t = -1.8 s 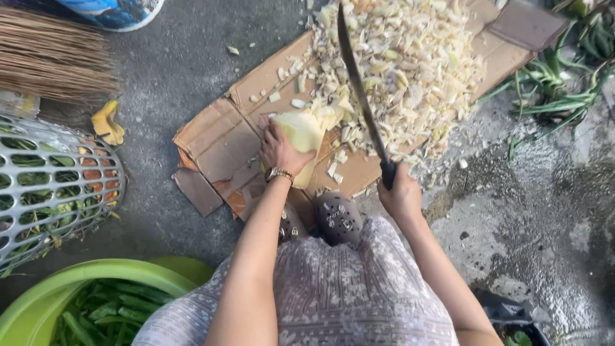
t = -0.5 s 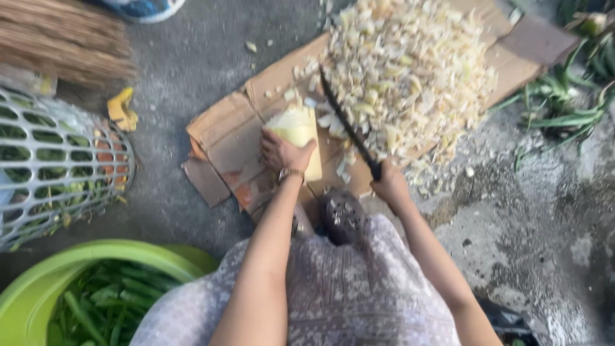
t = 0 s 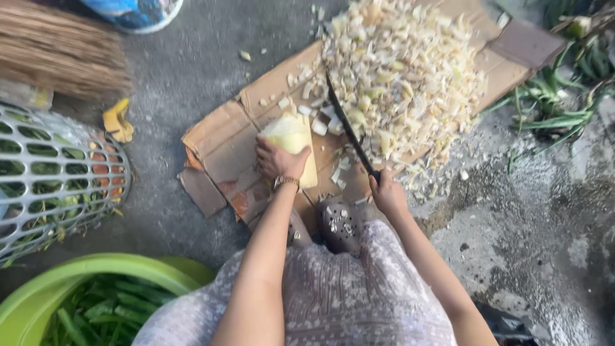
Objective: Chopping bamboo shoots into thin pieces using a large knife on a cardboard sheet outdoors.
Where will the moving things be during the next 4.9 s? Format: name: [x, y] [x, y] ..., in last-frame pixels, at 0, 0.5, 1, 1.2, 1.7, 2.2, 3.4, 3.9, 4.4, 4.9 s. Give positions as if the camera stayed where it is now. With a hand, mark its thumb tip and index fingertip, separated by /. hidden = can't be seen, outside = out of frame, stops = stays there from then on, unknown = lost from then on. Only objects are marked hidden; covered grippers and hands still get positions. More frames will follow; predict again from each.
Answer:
large black knife: [350, 131] [347, 127] [338, 118] [343, 120] [350, 136] [351, 136] [383, 115] [380, 111] [362, 117] [356, 130]
peeled pale yellow bamboo shoot: [290, 149] [291, 146] [290, 147] [288, 150] [291, 152] [289, 146] [289, 148] [289, 148] [288, 150] [278, 156]
left hand: [308, 146]/[253, 133] [308, 146]/[253, 134] [309, 152]/[255, 139] [307, 151]/[252, 138] [307, 150]/[253, 137] [306, 148]/[253, 136] [304, 150]/[249, 138] [305, 150]/[250, 138] [305, 148]/[250, 137] [284, 154]/[235, 144]
right hand: [371, 176]/[382, 173] [368, 175]/[381, 173] [354, 161]/[366, 155] [355, 161]/[366, 158] [373, 188]/[383, 187] [375, 190]/[386, 188] [397, 168]/[405, 173] [391, 159]/[403, 160] [373, 173]/[376, 176] [370, 166]/[379, 172]

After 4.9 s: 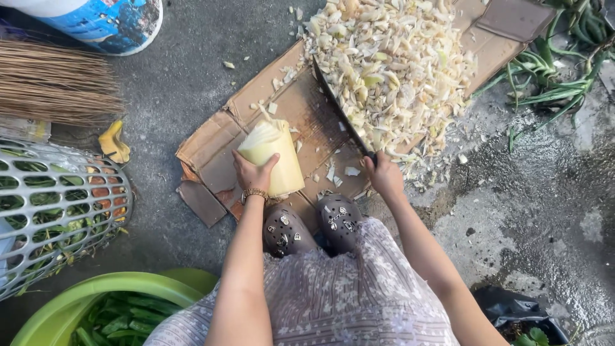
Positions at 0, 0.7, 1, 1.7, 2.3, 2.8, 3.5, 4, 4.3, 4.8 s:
large black knife: [349, 123] [350, 146] [348, 147] [350, 130] [346, 134] [390, 94] [354, 124] [342, 134] [347, 134] [334, 134]
peeled pale yellow bamboo shoot: [273, 157] [320, 156] [319, 159] [321, 149] [318, 152] [322, 152] [314, 151] [311, 149] [308, 151] [308, 154]
left hand: [278, 155]/[230, 149] [335, 158]/[287, 134] [336, 160]/[290, 135] [331, 160]/[289, 132] [331, 166]/[288, 135] [334, 164]/[292, 130] [324, 160]/[284, 124] [321, 156]/[282, 125] stops
right hand: [365, 157]/[375, 162] [379, 202]/[389, 178] [389, 195]/[391, 167] [373, 196]/[385, 186] [367, 187]/[381, 175] [379, 171]/[396, 161] [369, 172]/[379, 163] [359, 184]/[369, 175] [366, 177]/[376, 170] [352, 186]/[361, 168]

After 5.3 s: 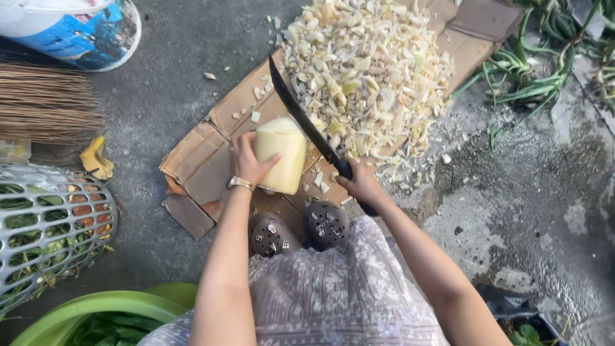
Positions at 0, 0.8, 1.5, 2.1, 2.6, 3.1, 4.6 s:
large black knife: [316, 137] [321, 128] [316, 148] [339, 106] [336, 99] [328, 96] [315, 99]
peeled pale yellow bamboo shoot: [281, 155] [283, 143] [280, 148] [276, 140] [273, 142] [272, 140] [256, 145]
left hand: [280, 156]/[253, 131] [297, 162]/[256, 123] [291, 161]/[249, 122] [284, 157]/[241, 124] [283, 154]/[240, 126] [283, 152]/[238, 126] [263, 157]/[222, 139]
right hand: [337, 178]/[345, 160] [341, 169]/[345, 161] [330, 176]/[337, 165] [357, 163]/[367, 156] [355, 153]/[367, 151] [347, 151]/[358, 152] [334, 145]/[346, 144]

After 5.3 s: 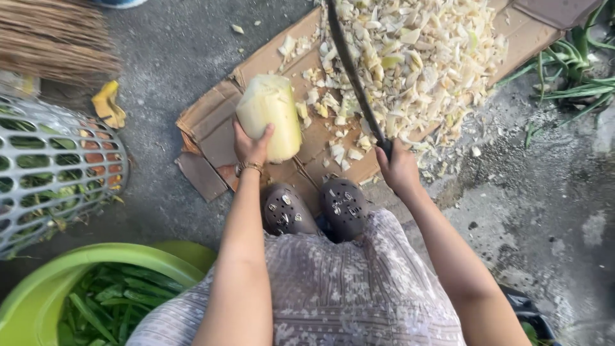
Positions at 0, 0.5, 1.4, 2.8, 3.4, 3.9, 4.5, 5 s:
large black knife: [359, 91] [343, 96] [288, 97] [343, 104] [358, 82] [362, 84] [367, 147] [370, 117]
peeled pale yellow bamboo shoot: [270, 117] [259, 116] [240, 128] [254, 134] [254, 136] [254, 132] [254, 132] [252, 138]
left hand: [273, 124]/[234, 107] [256, 124]/[229, 110] [253, 133]/[201, 133] [270, 135]/[217, 128] [269, 138]/[216, 131] [268, 135]/[215, 130] [269, 133]/[217, 126] [266, 139]/[214, 132]
right hand: [375, 147]/[387, 149] [367, 156]/[377, 154] [300, 122]/[306, 135] [352, 136]/[367, 136] [370, 140]/[384, 144] [372, 136]/[385, 137] [391, 182]/[397, 190] [392, 148]/[405, 155]

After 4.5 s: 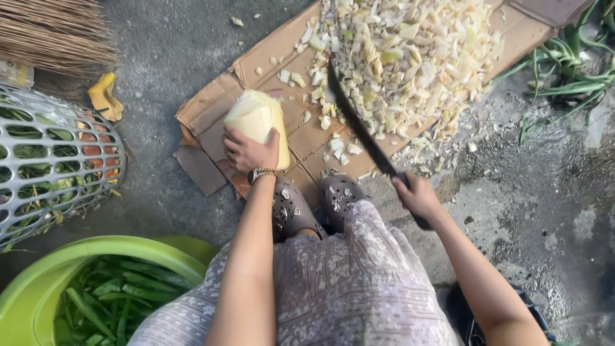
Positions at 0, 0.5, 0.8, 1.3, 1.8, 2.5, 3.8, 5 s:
large black knife: [370, 144] [372, 114] [317, 131] [400, 107] [359, 92] [369, 108] [364, 102] [359, 124]
peeled pale yellow bamboo shoot: [258, 129] [256, 135] [258, 132] [251, 136] [314, 127] [308, 129] [328, 129] [332, 127]
left hand: [273, 130]/[222, 123] [271, 136]/[219, 129] [272, 133]/[221, 127] [266, 137]/[212, 130] [324, 139]/[279, 117] [317, 132]/[275, 119] [343, 150]/[302, 113] [345, 149]/[308, 110]
right hand: [394, 179]/[400, 187] [394, 145]/[407, 151] [338, 156]/[349, 160] [402, 145]/[404, 155] [364, 122]/[378, 121] [383, 153]/[398, 155] [384, 164]/[395, 140] [377, 178]/[379, 147]

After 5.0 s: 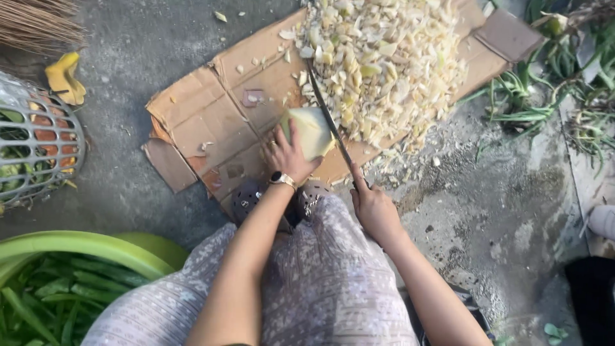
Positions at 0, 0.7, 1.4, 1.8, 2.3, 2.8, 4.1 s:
large black knife: [335, 136] [336, 140] [339, 148] [334, 133] [370, 86] [311, 116] [327, 125]
peeled pale yellow bamboo shoot: [307, 137] [304, 135] [303, 137] [294, 135] [295, 135] [288, 137] [283, 134]
left hand: [319, 159]/[284, 118] [313, 158]/[283, 113] [312, 151]/[283, 106] [305, 150]/[271, 105] [304, 151]/[267, 109] [301, 152]/[266, 107] [288, 152]/[266, 97]
right hand: [350, 191]/[353, 161] [351, 204]/[364, 186] [362, 210]/[367, 193] [347, 175]/[348, 160] [364, 161]/[377, 140] [331, 176]/[337, 159] [363, 160]/[365, 150]

